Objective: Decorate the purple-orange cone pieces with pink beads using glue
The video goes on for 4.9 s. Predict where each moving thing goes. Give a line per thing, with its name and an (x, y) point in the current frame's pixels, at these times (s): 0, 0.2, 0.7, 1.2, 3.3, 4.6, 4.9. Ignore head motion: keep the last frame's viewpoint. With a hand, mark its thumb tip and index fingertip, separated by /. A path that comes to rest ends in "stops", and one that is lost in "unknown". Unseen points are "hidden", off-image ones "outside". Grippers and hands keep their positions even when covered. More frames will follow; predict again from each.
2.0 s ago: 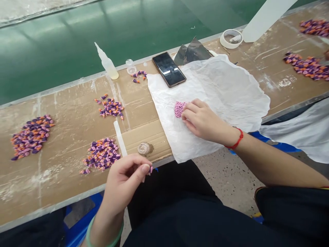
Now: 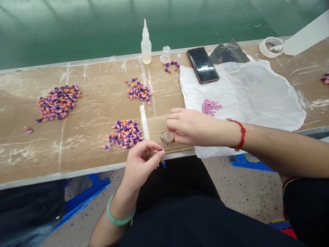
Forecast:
purple-orange cone piece: (161, 151) (160, 151) (162, 150) (168, 155) hidden hidden hidden
left hand: (169, 151)/(161, 152) (167, 152)/(160, 153) (167, 154)/(160, 152) (171, 160)/(165, 156) (113, 137)/(115, 139) (127, 94)/(129, 94) (126, 94)/(124, 96)
right hand: (172, 131)/(177, 136) (170, 132)/(175, 136) (169, 144)/(175, 149) (174, 153)/(181, 159) (191, 64)/(205, 53) (237, 105)/(229, 113) (238, 104)/(233, 112)

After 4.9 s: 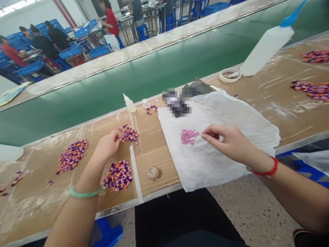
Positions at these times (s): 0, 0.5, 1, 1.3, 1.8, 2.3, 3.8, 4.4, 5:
purple-orange cone piece: hidden (124, 151) (128, 166) (127, 170) (129, 179) (150, 204) (162, 202) (162, 203) (166, 203)
left hand: (120, 140)/(117, 141) (128, 153)/(123, 149) (133, 169)/(130, 166) (130, 173)/(128, 168) (134, 178)/(129, 173) (153, 193)/(146, 185) (160, 201)/(160, 201) (160, 202)/(161, 203) (164, 198)/(168, 201)
right hand: (202, 135)/(204, 141) (191, 143)/(195, 144) (194, 142)/(198, 144) (198, 141)/(199, 144) (194, 146)/(193, 148) (159, 214)/(159, 205) (198, 148)/(198, 149) (196, 150)/(197, 152) (193, 149)/(194, 155)

